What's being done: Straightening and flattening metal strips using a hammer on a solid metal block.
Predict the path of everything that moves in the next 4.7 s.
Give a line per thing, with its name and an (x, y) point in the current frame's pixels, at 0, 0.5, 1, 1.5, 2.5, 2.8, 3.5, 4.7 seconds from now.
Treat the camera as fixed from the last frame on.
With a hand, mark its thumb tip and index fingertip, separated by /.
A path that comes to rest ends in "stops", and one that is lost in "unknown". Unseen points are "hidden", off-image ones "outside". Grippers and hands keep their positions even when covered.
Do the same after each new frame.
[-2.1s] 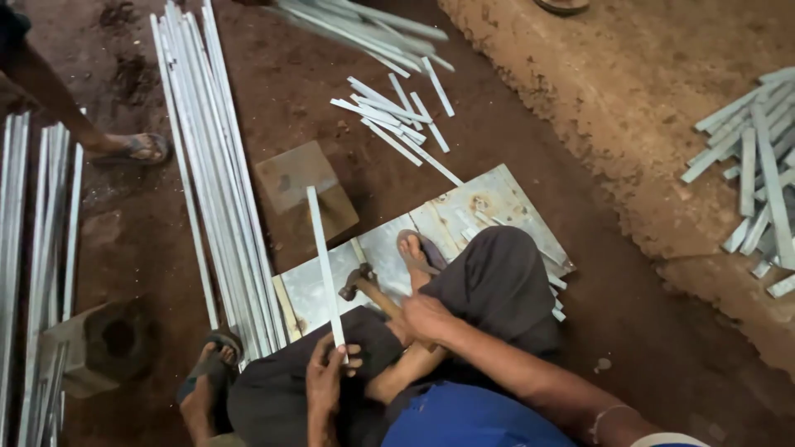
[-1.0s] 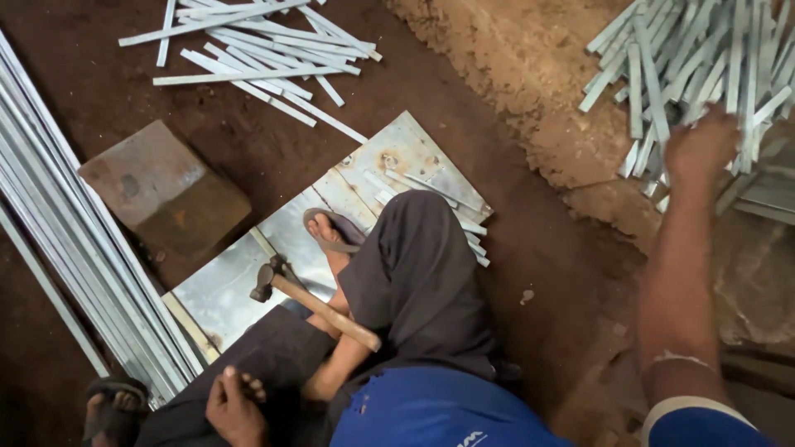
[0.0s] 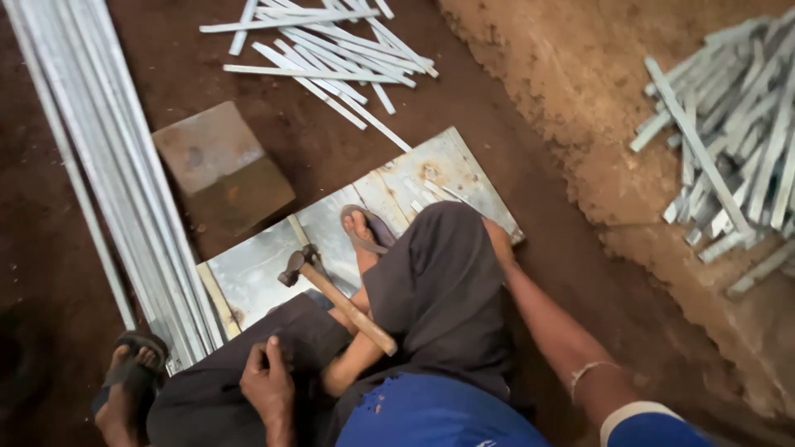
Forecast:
wooden-handled hammer: (339, 300) (339, 300) (343, 295) (343, 288) (290, 175) (245, 64) (272, 180) (257, 143)
short flat metal strip: hidden (388, 200) (239, 224) (225, 214) (236, 201) (236, 204) (242, 210) (224, 212)
left hand: (269, 338)/(278, 349) (325, 292)/(320, 285) (246, 245)/(258, 234) (232, 225)/(245, 234) (242, 211)/(267, 222) (247, 218)/(273, 227) (244, 221)/(270, 230) (241, 250)/(245, 250)
right hand: (470, 230)/(471, 225) (388, 186)/(389, 172) (343, 302)/(343, 280) (344, 312)/(347, 314) (299, 221)/(310, 223) (270, 189)/(276, 190) (299, 217)/(310, 223) (294, 197)/(307, 198)

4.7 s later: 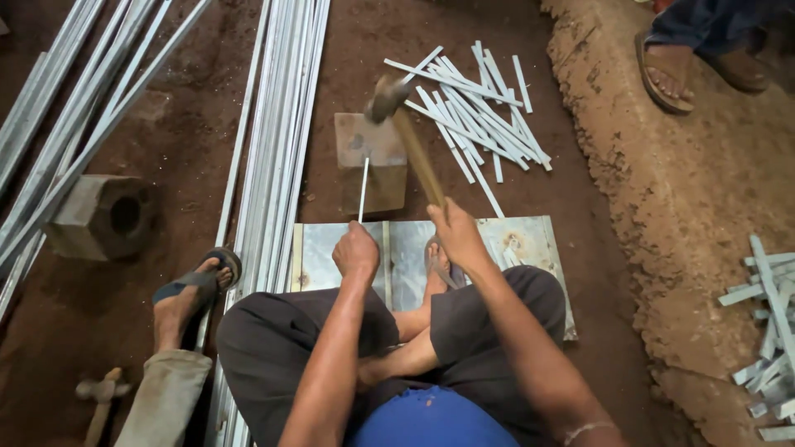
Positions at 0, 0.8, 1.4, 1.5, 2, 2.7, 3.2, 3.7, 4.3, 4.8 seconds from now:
wooden-handled hammer: (419, 161) (408, 185) (404, 172) (407, 155) (427, 201) (431, 195) (428, 199) (450, 143) (443, 108) (421, 143)
short flat metal strip: (363, 199) (368, 196) (369, 205) (367, 202) (362, 197) (378, 160) (378, 171) (376, 179) (375, 189) (376, 188)
left hand: (359, 231)/(358, 234) (370, 207)/(371, 222) (369, 216)/(365, 231) (370, 217)/(366, 231) (362, 217)/(354, 232) (376, 175)/(374, 188) (374, 183)/(384, 190) (374, 205)/(382, 213) (377, 205)/(375, 228) (376, 207)/(371, 231)
right hand: (436, 206)/(439, 213) (429, 208)/(432, 211) (425, 214)/(432, 223) (430, 202)/(431, 219) (439, 232)/(444, 242) (442, 234)/(441, 245) (440, 239)/(439, 247) (466, 212)/(458, 219) (452, 177)/(448, 198) (442, 200)/(438, 218)

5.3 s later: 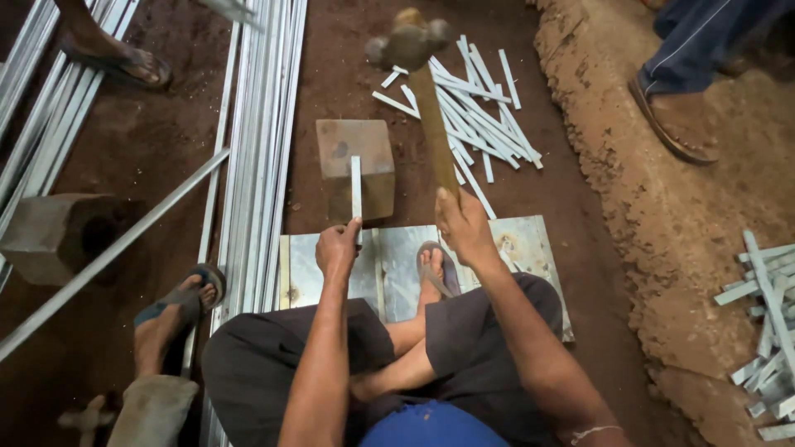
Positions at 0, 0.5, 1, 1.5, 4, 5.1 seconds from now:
wooden-handled hammer: (431, 124) (419, 180) (402, 185) (453, 132) (408, 336) (408, 336)
left hand: (357, 220)/(355, 246) (352, 220)/(359, 231) (352, 233)/(347, 240) (356, 227)/(360, 239) (355, 323)/(352, 319) (344, 314)/(338, 318)
right hand: (442, 192)/(439, 213) (439, 223)/(437, 242) (421, 216)/(433, 226) (465, 209)/(456, 227) outside (549, 318)/(550, 318)

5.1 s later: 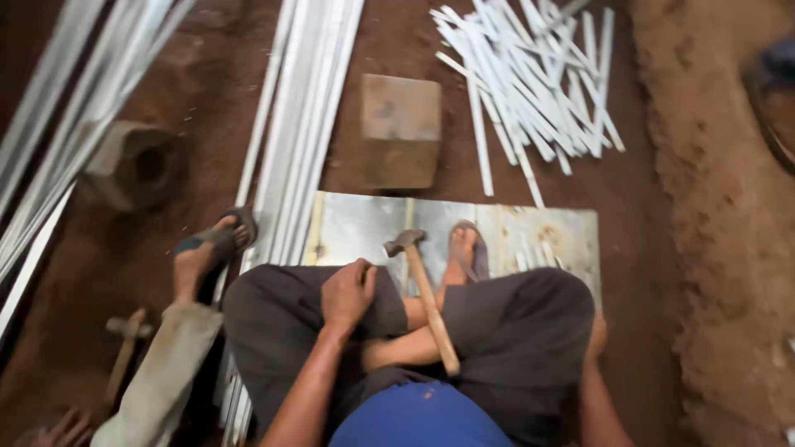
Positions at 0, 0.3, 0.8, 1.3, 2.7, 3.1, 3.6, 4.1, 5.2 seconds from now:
wooden-handled hammer: (426, 298) (426, 298) (426, 298) (426, 298) (543, 114) (575, 72) (518, 99) (465, 141) (444, 152)
short flat metal strip: hidden hidden hidden (410, 160) (410, 147) (406, 154) (402, 158) (398, 154) (393, 174)
left hand: (372, 266)/(366, 268) (360, 263)/(357, 264) (379, 254)/(376, 254) (423, 207)/(427, 209) (405, 161)/(419, 181) (404, 171)/(414, 191) (400, 173)/(409, 195) (394, 175)/(402, 196) (397, 201)/(387, 208)
right hand: (585, 316)/(585, 316) (591, 287)/(590, 286) (616, 262)/(618, 262) (423, 182)/(427, 177) (501, 185)/(489, 194) (528, 152)/(502, 174) (501, 178)/(489, 203) (472, 187)/(472, 215) (450, 192)/(462, 205)

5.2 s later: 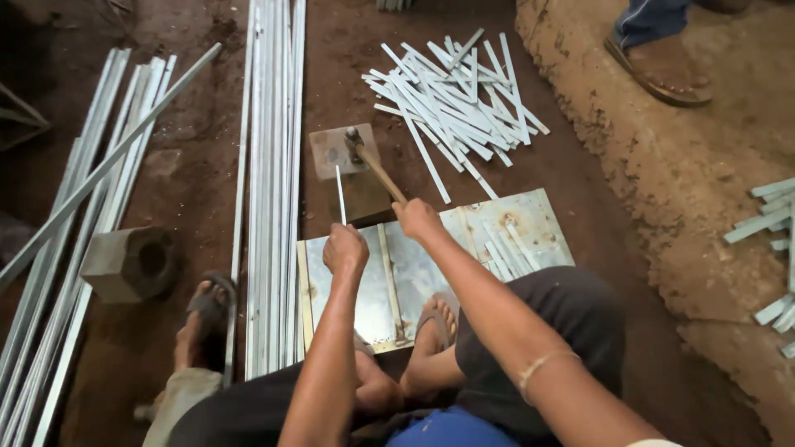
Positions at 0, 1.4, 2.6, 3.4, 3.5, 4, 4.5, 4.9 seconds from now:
wooden-handled hammer: (380, 174) (368, 163) (350, 122) (377, 168) (379, 168) (377, 179) (385, 181) (389, 182)
short flat metal strip: (342, 202) (346, 196) (343, 197) (343, 191) (344, 194) (317, 159) (336, 179) (342, 177)
left hand: (352, 224)/(346, 233) (349, 213)/(360, 229) (341, 219)/(346, 232) (350, 214)/(355, 223) (351, 219)/(353, 224) (307, 159)/(301, 158) (345, 188)/(358, 196) (346, 200)/(356, 203)
right hand: (395, 203)/(412, 213) (397, 178)/(405, 188) (384, 171)/(391, 191) (392, 198)/(409, 206) (392, 199)/(407, 205) (391, 208)/(407, 216) (396, 211)/(408, 225) (399, 210)/(409, 222)

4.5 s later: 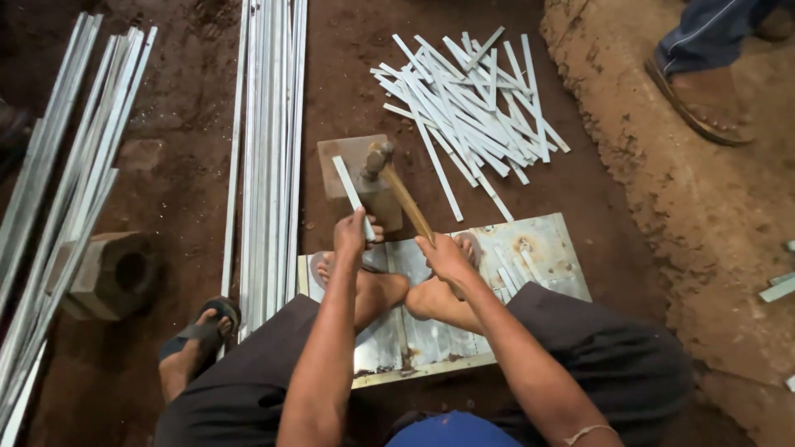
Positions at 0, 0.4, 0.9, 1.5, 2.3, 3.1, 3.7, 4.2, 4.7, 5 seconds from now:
wooden-handled hammer: (407, 206) (412, 207) (420, 225) (400, 198) (429, 135) (417, 207) (415, 143) (402, 122) (405, 146) (394, 171)
short flat metal strip: (353, 196) (359, 193) (365, 187) (370, 191) (370, 196) (359, 202) (359, 203) (358, 209) stops
left hand: (362, 207)/(374, 216) (360, 218)/(372, 223) (361, 203)/(370, 208) (370, 203)/(361, 217) (373, 217)/(370, 227) (357, 224)/(368, 233) (361, 220)/(370, 239) (358, 224)/(363, 244) (356, 228)/(361, 248) (353, 233)/(360, 252)
right hand: (417, 240)/(427, 254) (419, 237)/(428, 251) (425, 258)/(433, 261) (437, 235)/(429, 221) (443, 213)/(429, 213) (438, 240)/(436, 241) (444, 200)/(429, 201) (430, 183)/(429, 202) (430, 204)/(429, 225) (423, 223)/(430, 244)

